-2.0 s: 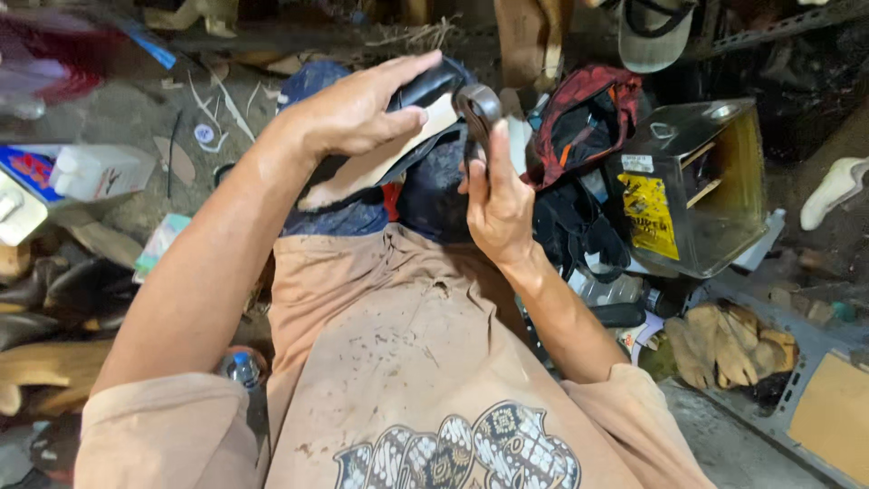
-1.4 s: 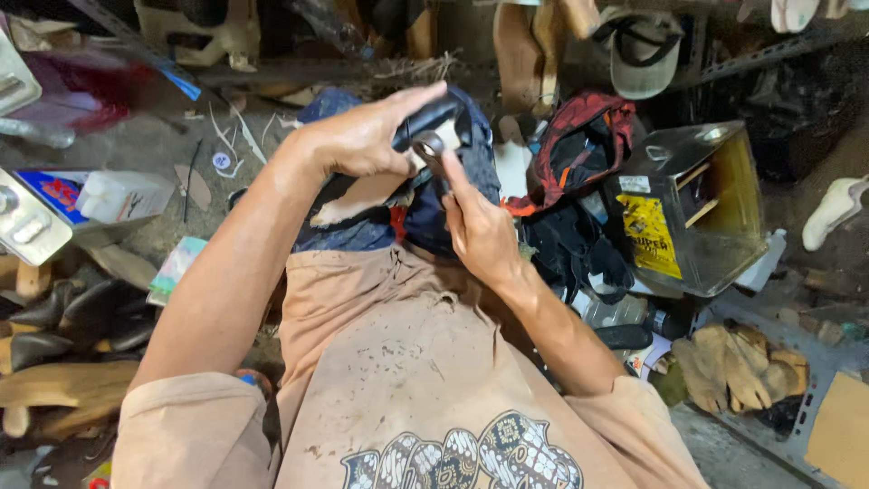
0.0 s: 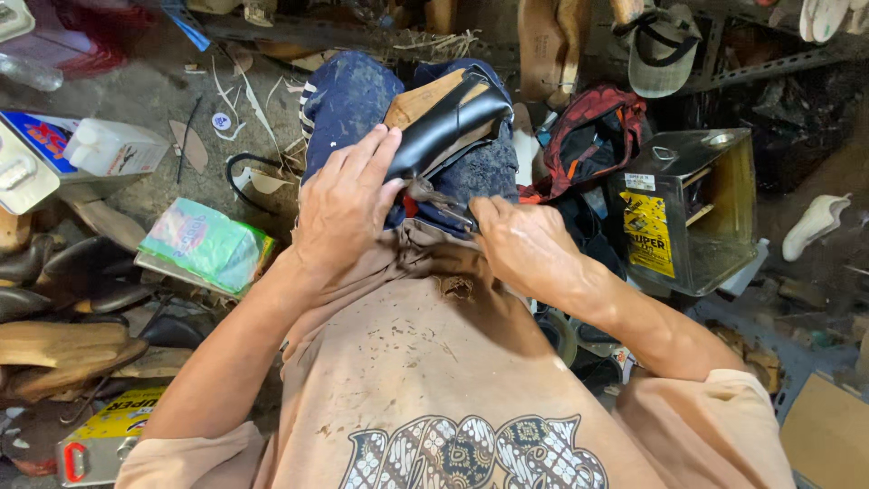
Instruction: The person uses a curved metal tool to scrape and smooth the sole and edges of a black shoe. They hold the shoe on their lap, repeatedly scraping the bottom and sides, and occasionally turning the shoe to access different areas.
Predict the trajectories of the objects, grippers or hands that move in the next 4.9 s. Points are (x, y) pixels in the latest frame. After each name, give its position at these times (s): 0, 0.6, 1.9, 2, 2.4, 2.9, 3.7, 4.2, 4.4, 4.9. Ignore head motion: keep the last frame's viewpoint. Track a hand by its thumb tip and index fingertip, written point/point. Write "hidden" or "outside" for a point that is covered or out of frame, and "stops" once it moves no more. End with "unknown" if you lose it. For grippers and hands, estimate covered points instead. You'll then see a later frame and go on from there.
black shoe on a wooden last: (437, 129) (444, 131) (444, 120) (446, 117) (450, 115) (453, 117) (434, 130) stops
metal cobbler's pincers: (448, 206) (456, 208) (462, 174) (461, 174) (471, 175) (475, 193) (489, 247) stops
wooden-handled hammer: (627, 8) (627, 8) (627, 8) (627, 8) (627, 8) (627, 8) outside (492, 68) (491, 70) (502, 117)
left hand: (399, 178)/(400, 133) (405, 178)/(406, 137) (405, 156)/(402, 115) (405, 156)/(404, 118) (418, 160)/(409, 115) (442, 152)/(425, 104) (422, 141)/(408, 124) (430, 140)/(407, 130) stops
right hand: (481, 243)/(483, 217) (480, 232)/(467, 200) (478, 189)/(471, 174) (474, 194)/(473, 176) (489, 198)/(486, 183) (481, 216)/(493, 221) outside (470, 85)/(470, 94) (466, 82)/(460, 93) (472, 116)/(465, 127)

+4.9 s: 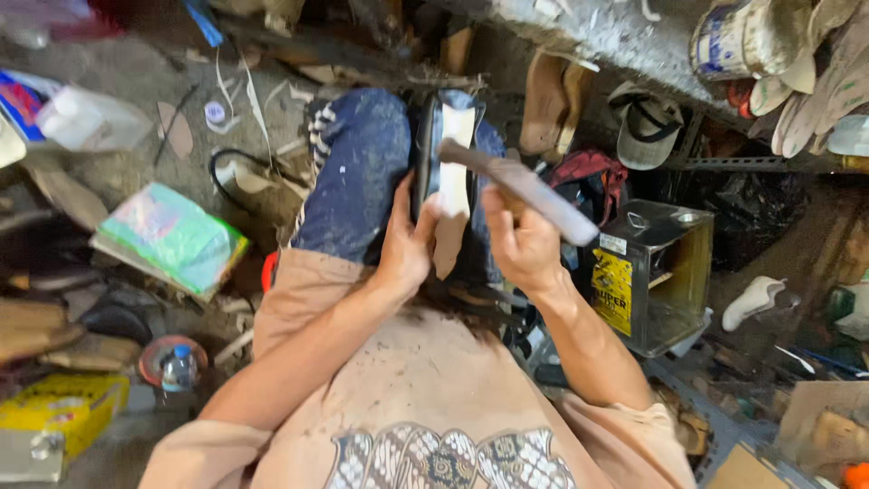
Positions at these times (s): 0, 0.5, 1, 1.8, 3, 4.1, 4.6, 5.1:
black shoe on a wooden last: (448, 183) (451, 185) (448, 185) (455, 174) (430, 198) (439, 195) (453, 200) (458, 207)
wooden-handled hammer: (516, 187) (517, 205) (516, 192) (486, 262) (559, 248) (490, 255) (630, 225) (586, 240)
left hand: (441, 196)/(414, 173) (466, 211)/(427, 169) (466, 216)/(423, 159) (467, 244)/(431, 167) (406, 246)/(409, 188) (412, 235)/(411, 189) (419, 252)/(416, 210) (422, 256)/(422, 217)
right hand: (490, 183)/(479, 187) (495, 221)/(490, 222) (495, 209)/(486, 210) (457, 259)/(461, 240) (535, 250)/(513, 254) (461, 257)/(480, 247) (598, 226)/(573, 250) (543, 239)/(538, 230)

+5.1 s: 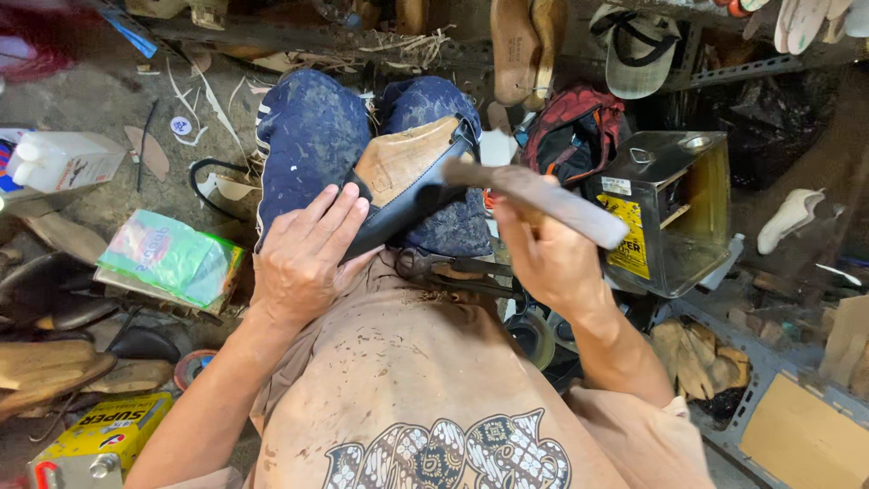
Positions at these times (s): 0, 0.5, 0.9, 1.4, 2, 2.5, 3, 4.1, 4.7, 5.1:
black shoe on a wooden last: (405, 183) (397, 177) (402, 170) (398, 172) (450, 157) (411, 270) (392, 274) (386, 151) (371, 138) (371, 134)
metal cobbler's pincers: (455, 276) (455, 276) (455, 276) (455, 276) (455, 276) (455, 276) (455, 276) (450, 304) (448, 256) (406, 210)
wooden-handled hammer: (532, 197) (558, 154) (528, 186) (510, 133) outside (595, 27) stops
left hand: (379, 241)/(367, 202) (375, 233)/(355, 191) (380, 227)/(357, 184) (381, 234)/(357, 193) (466, 209)/(450, 86) (423, 292)/(327, 258) (401, 355)/(385, 287) (410, 147)/(405, 150) (341, 182)/(336, 129) (353, 173)/(348, 129)
right hand: (499, 201)/(493, 192) (526, 156)/(527, 193) (497, 199)/(492, 192) (487, 148)/(510, 178) outside (477, 180)/(474, 153) (465, 203)/(459, 179) (443, 324)/(440, 320) (434, 280)/(424, 276) (410, 238)/(405, 204)

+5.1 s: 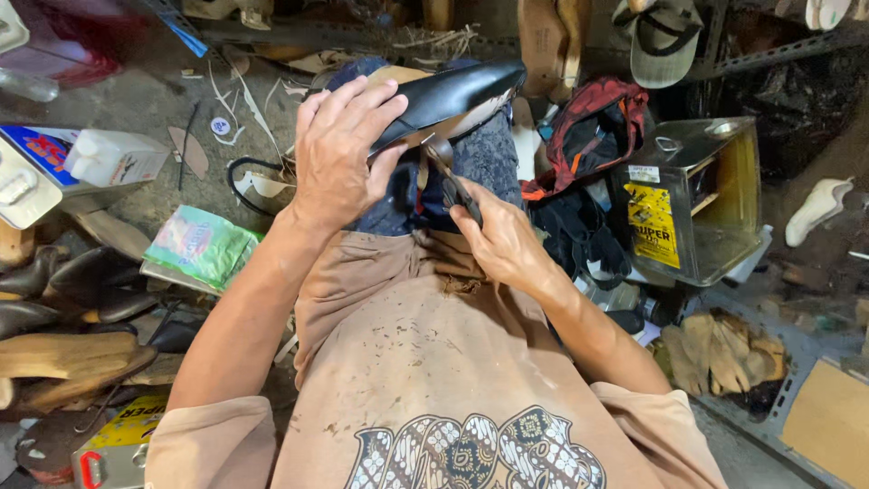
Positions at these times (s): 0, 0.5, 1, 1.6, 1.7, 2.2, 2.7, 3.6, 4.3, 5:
black shoe on a wooden last: (424, 106) (428, 107) (434, 108) (442, 79) (440, 74) (442, 79) (444, 65) (440, 75) (447, 111) (448, 96)
metal cobbler's pincers: (452, 183) (457, 178) (459, 174) (463, 135) (462, 132) (467, 139) (467, 120) (464, 137) (469, 178) (493, 166)
left hand: (404, 146)/(403, 101) (407, 150)/(410, 111) (409, 151)/(412, 114) (411, 115)/(414, 63) (410, 114)/(414, 60) (420, 120)/(418, 62) (416, 100)/(419, 46) (417, 113)/(422, 55) (422, 167)/(432, 88) (441, 113)/(422, 77)
right hand: (458, 208)/(450, 179) (463, 211)/(456, 181) (468, 213)/(463, 189) (474, 174)/(479, 178) (472, 172)/(476, 168) (478, 176)/(481, 189) (477, 159)/(484, 159) (470, 171)/(477, 152) (483, 207)/(484, 193) (492, 198)/(499, 144)

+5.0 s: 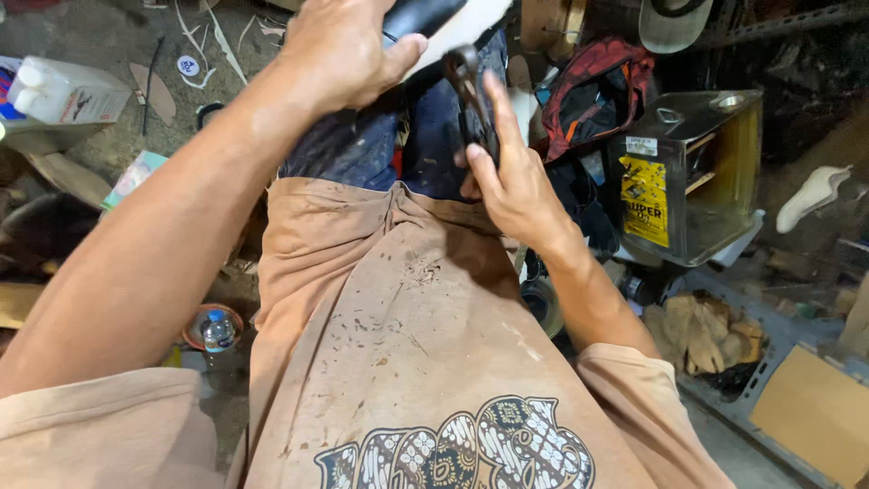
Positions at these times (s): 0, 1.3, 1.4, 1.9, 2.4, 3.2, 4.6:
metal cobbler's pincers: (474, 109) (448, 124) (475, 114) (507, 75) (502, 88) (493, 102) (502, 66)
left hand: (418, 46)/(399, 1) (393, 108)/outside (413, 93)/outside (422, 70)/outside (428, 75)/outside (430, 73)/outside (432, 49)/outside
right hand: (472, 148)/(483, 84) (458, 153)/(461, 127) (475, 143)/(481, 135) (521, 106)/(521, 103) (541, 118)/(535, 77) (511, 137)/(516, 107) (517, 90)/(535, 68)

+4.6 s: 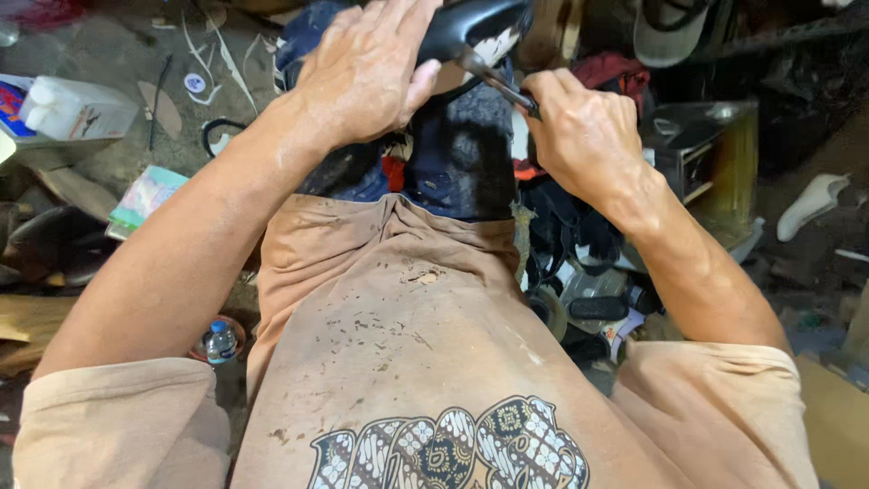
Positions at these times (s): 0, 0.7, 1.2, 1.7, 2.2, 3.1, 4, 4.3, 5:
black shoe on a wooden last: (434, 41) (428, 57) (440, 51) (426, 72) (434, 64) (421, 86) (404, 93) (408, 86) (412, 82)
metal cobbler's pincers: (500, 86) (506, 107) (504, 105) (495, 131) (502, 124) (469, 238) stops
wooden-handled hammer: hidden hidden hidden hidden hidden outside (537, 67) (501, 72) (566, 39)
left hand: (432, 69)/(432, 1) (452, 79)/(440, 13) (451, 75)/(452, 13) (462, 88)/(452, 35) (458, 90)/(460, 29) (452, 74)/(457, 32) (440, 90)/(460, 34) (438, 89)/(450, 36) (448, 89)/(462, 27)
right hand: (515, 108)/(532, 88) (520, 127)/(540, 131) (523, 121)/(534, 97) (509, 145)/(526, 144) (509, 133)/(521, 128) outside (494, 80)/(495, 69) (477, 91)/(471, 62) (534, 65)/(538, 75)

